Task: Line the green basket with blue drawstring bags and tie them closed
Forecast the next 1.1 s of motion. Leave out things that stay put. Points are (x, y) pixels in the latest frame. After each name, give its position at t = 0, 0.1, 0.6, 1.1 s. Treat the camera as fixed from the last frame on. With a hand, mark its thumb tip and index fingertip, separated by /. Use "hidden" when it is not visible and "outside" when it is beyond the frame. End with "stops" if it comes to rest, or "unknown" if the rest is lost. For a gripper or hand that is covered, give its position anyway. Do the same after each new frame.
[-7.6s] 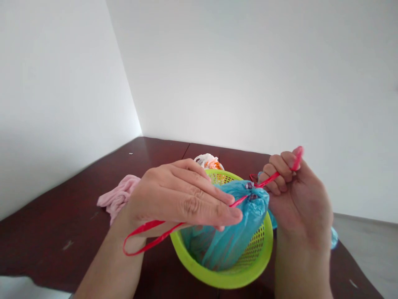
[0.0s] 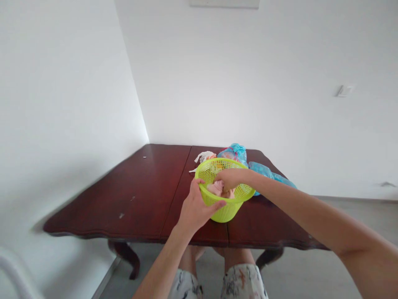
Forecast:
green plastic basket: (225, 196) (226, 195) (240, 187) (240, 187)
pink cloth: hidden (219, 177) (204, 175) (159, 184)
left hand: (224, 201)/(204, 184) (223, 198)/(202, 179) (206, 187)/(196, 163) (159, 189)/(152, 182)

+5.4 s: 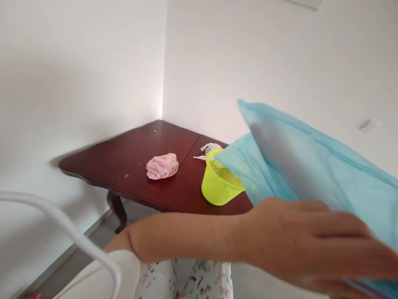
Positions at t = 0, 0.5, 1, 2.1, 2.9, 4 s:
blue drawstring bag: (305, 170) (242, 168) (233, 172) (230, 169) (236, 172) (243, 174)
left hand: (364, 271)/(377, 275) (239, 126)/(234, 127) (213, 144)/(209, 144) (218, 157)/(215, 158) (220, 180)/(219, 179) (229, 187)/(226, 179)

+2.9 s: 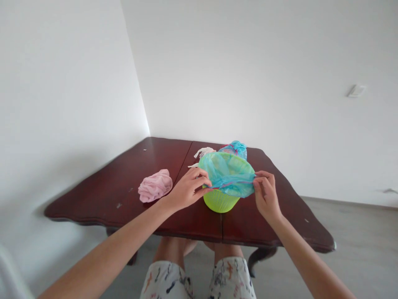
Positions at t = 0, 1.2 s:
left hand: (212, 188)/(210, 187) (224, 192)/(220, 184)

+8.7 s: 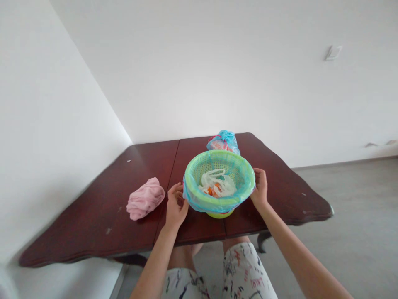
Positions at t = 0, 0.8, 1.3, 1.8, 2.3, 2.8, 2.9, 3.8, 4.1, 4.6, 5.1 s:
blue drawstring bag: (220, 183) (220, 182) (219, 176) (217, 164) (217, 178) (222, 190) (219, 186) (217, 195) (220, 197) (217, 199) (214, 195)
white and orange plastic bag: (216, 184) (216, 184) (218, 187) (217, 188) (215, 194) hidden hidden hidden hidden hidden hidden
left hand: (189, 196)/(180, 184) (204, 208)/(202, 197) (184, 157)/(184, 165) (187, 117)/(191, 132) (187, 152)/(188, 152) (186, 186)/(186, 177) (179, 187)/(184, 179) (155, 173)/(172, 172) (160, 175)/(175, 175) (232, 179)/(226, 159) (219, 156)/(214, 149)
right hand: (249, 174)/(250, 171) (258, 192)/(254, 193) (247, 155)/(247, 158) (235, 126)/(235, 132) (260, 191)/(251, 196) (232, 175)/(233, 170) (232, 173)/(231, 164) (237, 153)/(242, 154) (244, 153)/(249, 160) (233, 156)/(237, 163) (241, 148)/(245, 153)

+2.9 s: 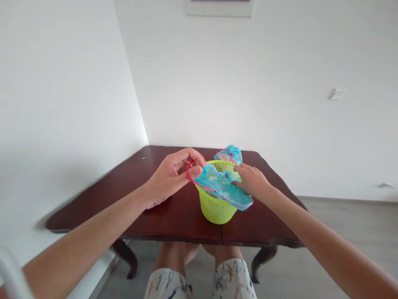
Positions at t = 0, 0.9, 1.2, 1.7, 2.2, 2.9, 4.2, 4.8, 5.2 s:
blue drawstring bag: (223, 186) (221, 188) (223, 190) (220, 194) (218, 191) (224, 181) (219, 189) (222, 188) (218, 189)
left hand: (204, 168)/(202, 169) (190, 158)/(195, 164) (192, 160)/(195, 167) (234, 179)/(231, 165) (227, 158)/(223, 155) (209, 133)/(213, 143) (224, 161)/(229, 148) (226, 157)/(220, 173) (235, 177)/(223, 177)
right hand: (234, 181)/(234, 173) (240, 161)/(245, 164) (246, 162)/(250, 170) (237, 161)/(240, 169) (244, 158)/(247, 164) (246, 148)/(242, 168) (230, 156)/(224, 167) (232, 151)/(235, 162) (216, 172)/(217, 173)

